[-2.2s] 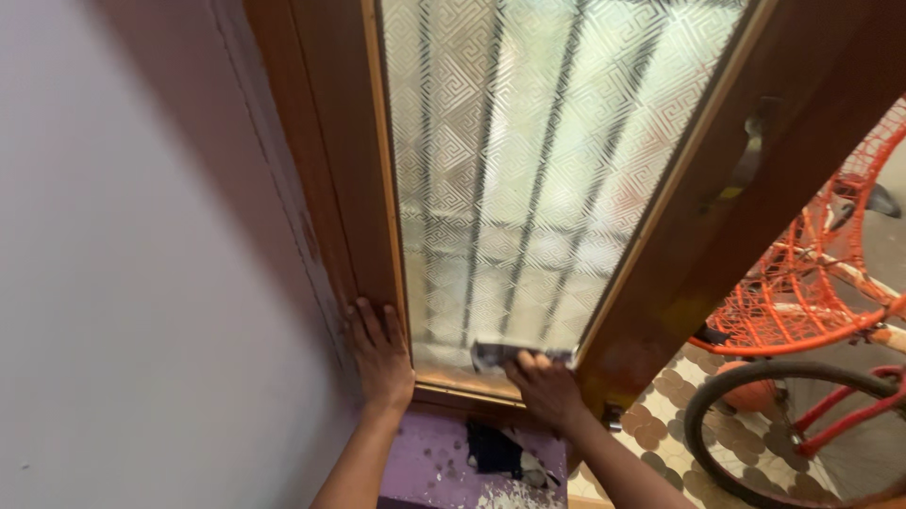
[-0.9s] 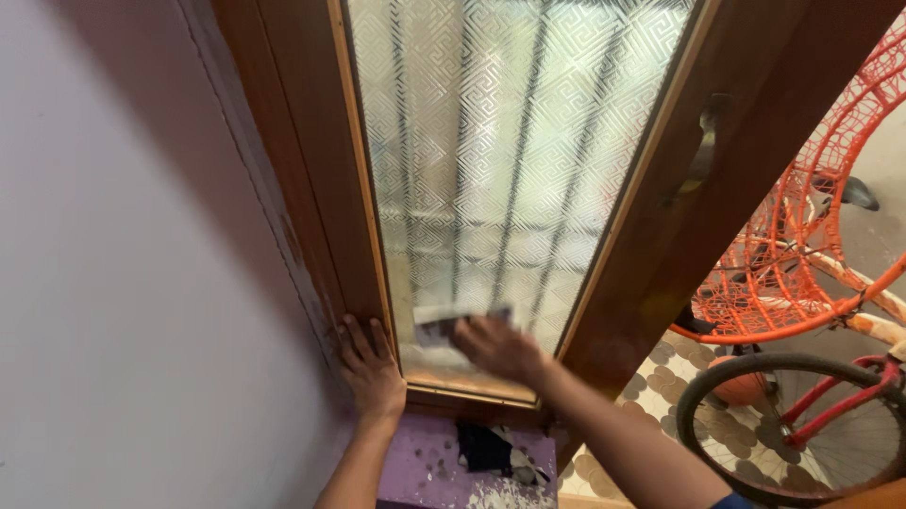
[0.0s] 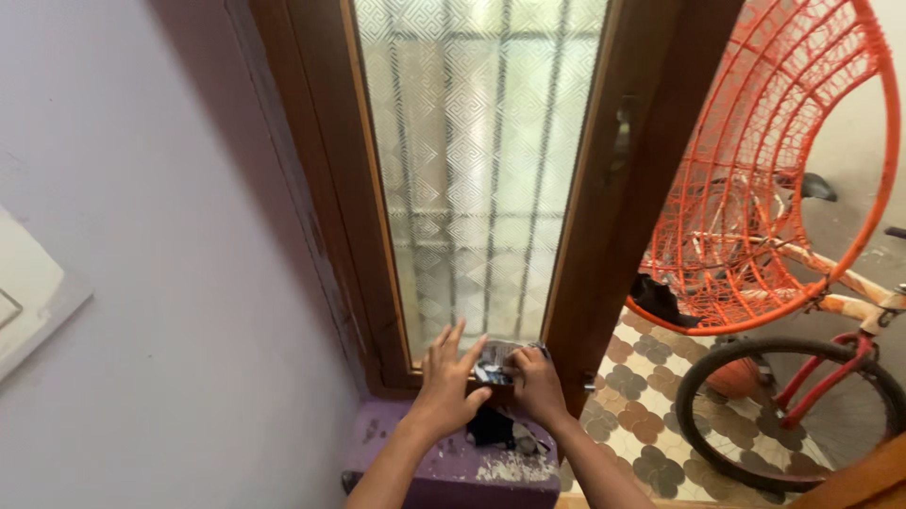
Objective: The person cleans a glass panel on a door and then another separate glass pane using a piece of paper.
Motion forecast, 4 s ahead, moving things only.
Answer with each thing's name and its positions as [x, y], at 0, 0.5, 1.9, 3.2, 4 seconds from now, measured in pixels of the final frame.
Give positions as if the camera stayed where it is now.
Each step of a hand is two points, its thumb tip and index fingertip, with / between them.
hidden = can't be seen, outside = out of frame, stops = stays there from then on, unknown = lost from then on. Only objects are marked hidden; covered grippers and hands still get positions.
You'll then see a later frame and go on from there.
folded newspaper: [504, 363] [592, 352] outside outside [437, 413]
wooden window shutter with patterned glass: [478, 177] [478, 177] outside [220, 425] [220, 425]
left hand: [488, 392]/[483, 333] [585, 196]/[556, 175] unknown
right hand: [516, 368]/[511, 356] [597, 370]/[604, 366] outside outside/[373, 396] [454, 406]/[457, 394]

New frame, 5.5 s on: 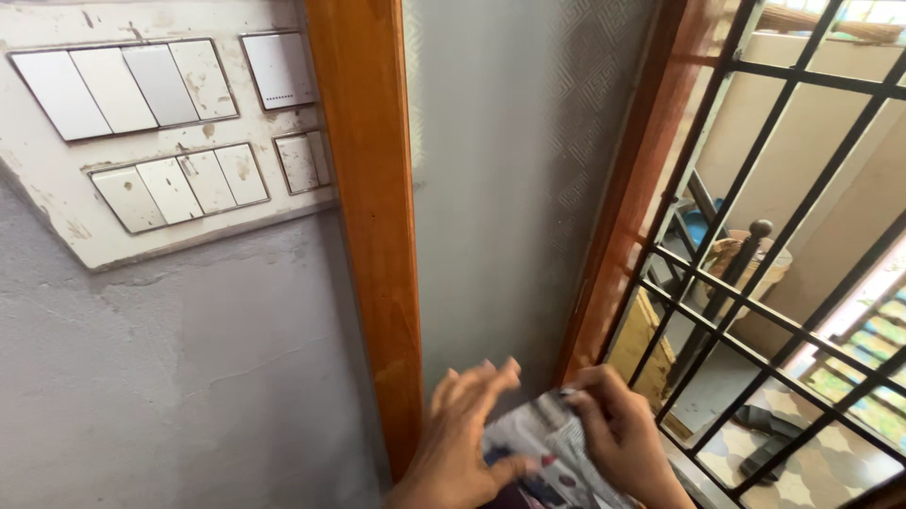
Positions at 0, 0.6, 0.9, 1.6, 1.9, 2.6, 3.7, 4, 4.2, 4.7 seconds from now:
folded newspaper: [546, 450] [533, 439] [545, 411] [530, 396] [559, 437] [499, 400] outside outside outside hidden
left hand: [529, 453]/[504, 377] [514, 443]/[509, 408] [522, 433]/[505, 362] [471, 411]/[490, 398] [516, 460]/[528, 431] [481, 425]/[499, 379] outside outside outside outside
right hand: [578, 389]/[577, 383] [557, 432]/[569, 377] [586, 410]/[592, 375] [566, 426]/[555, 398] [587, 403]/[579, 396] [495, 438]/[499, 406] outside outside outside unknown

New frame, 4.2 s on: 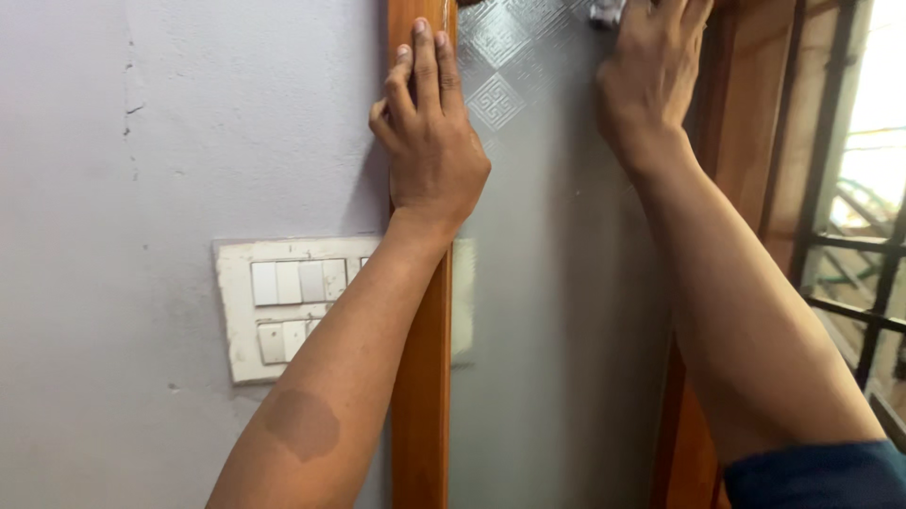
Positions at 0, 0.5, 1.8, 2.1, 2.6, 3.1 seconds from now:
folded newspaper: [609, 13] hidden [491, 82] [507, 128] [517, 76] [514, 39]
left hand: [448, 117]/[434, 35] [460, 116]/[446, 41] [451, 113]/[457, 53] [454, 113]/[458, 55] [472, 119]/[476, 57] [471, 136]/[474, 42]

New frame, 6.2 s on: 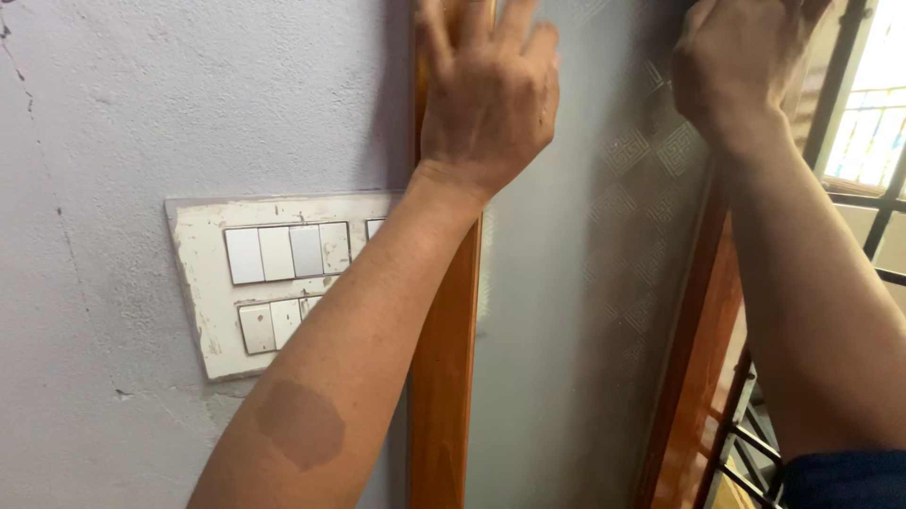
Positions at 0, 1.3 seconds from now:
left hand: [552, 59]/[537, 34] [448, 66]/outside

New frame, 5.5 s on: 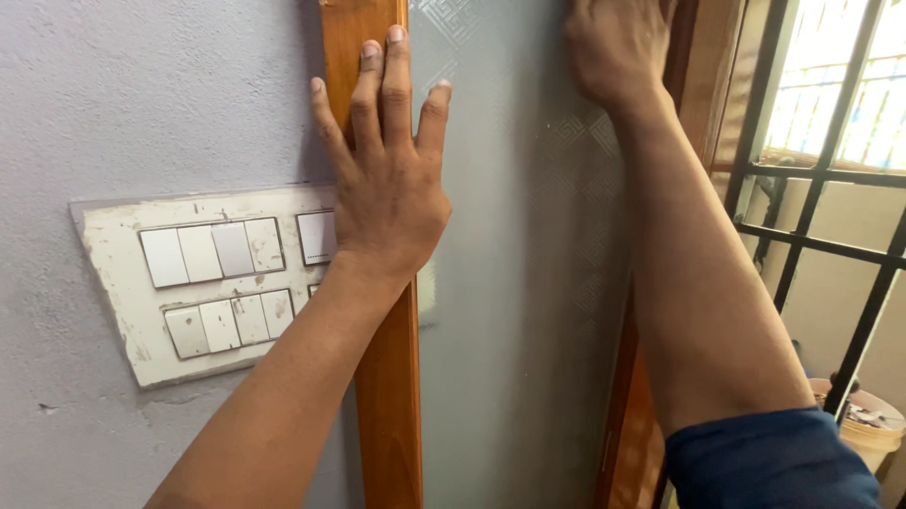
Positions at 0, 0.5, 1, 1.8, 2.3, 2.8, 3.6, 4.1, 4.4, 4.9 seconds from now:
folded newspaper: hidden [595, 75] [604, 39] [592, 56] [587, 119] [583, 178] [553, 46] [567, 33] [450, 64] [478, 39]
left hand: [407, 144]/[438, 93] [420, 148]/[439, 117] [419, 149]/[445, 119] [418, 152]/[440, 124] [424, 158]/[443, 122] [422, 154]/[426, 125] [410, 165]/[411, 99] [395, 171]/[398, 94] [393, 184]/[391, 104] [370, 200]/[380, 127]
right hand: outside [564, 118]/[607, 44] [621, 46]/outside [617, 97]/[594, 59] [619, 20]/[628, 20] [572, 194]/[570, 172] [558, 65]/[563, 34] [573, 59]/[583, 13] [481, 101]/[464, 71] [493, 47]/[481, 31]

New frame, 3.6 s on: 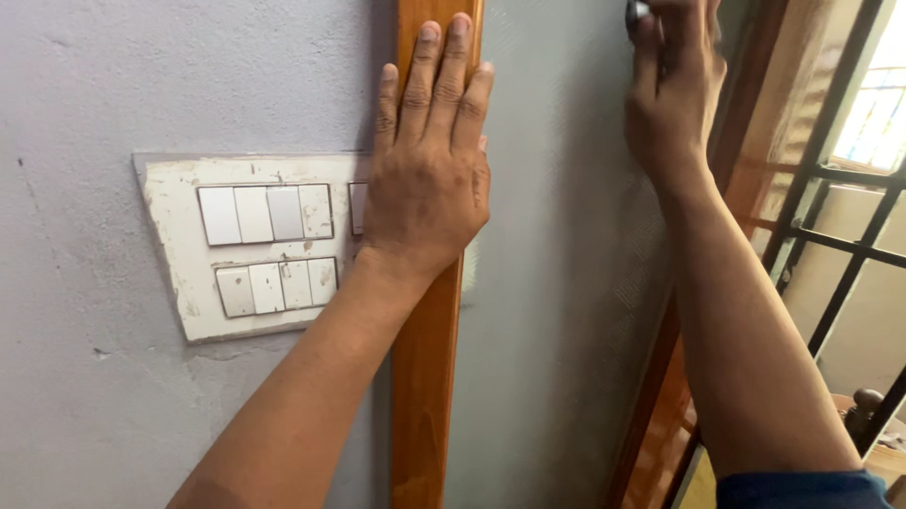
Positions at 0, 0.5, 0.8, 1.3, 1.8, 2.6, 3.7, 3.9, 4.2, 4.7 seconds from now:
folded newspaper: [640, 14] outside [524, 27] [558, 0] [484, 288] [506, 250] [598, 83] [561, 117] outside outside
left hand: [472, 135]/[483, 61] [458, 139]/[473, 55] [454, 153]/[465, 65] [430, 168]/[452, 90] [433, 286]/[428, 225] [443, 387]/[432, 337] [452, 397]/[426, 344] [480, 364]/[444, 309] [483, 230]/[470, 143] [532, 105]/[541, 8]
right hand: [643, 36]/[653, 0] [660, 31]/outside [553, 71]/[539, 36] [574, 10]/outside [482, 317]/[455, 291] [492, 299]/[466, 273] [585, 81]/[602, 83] [534, 117]/[551, 111] outside outside

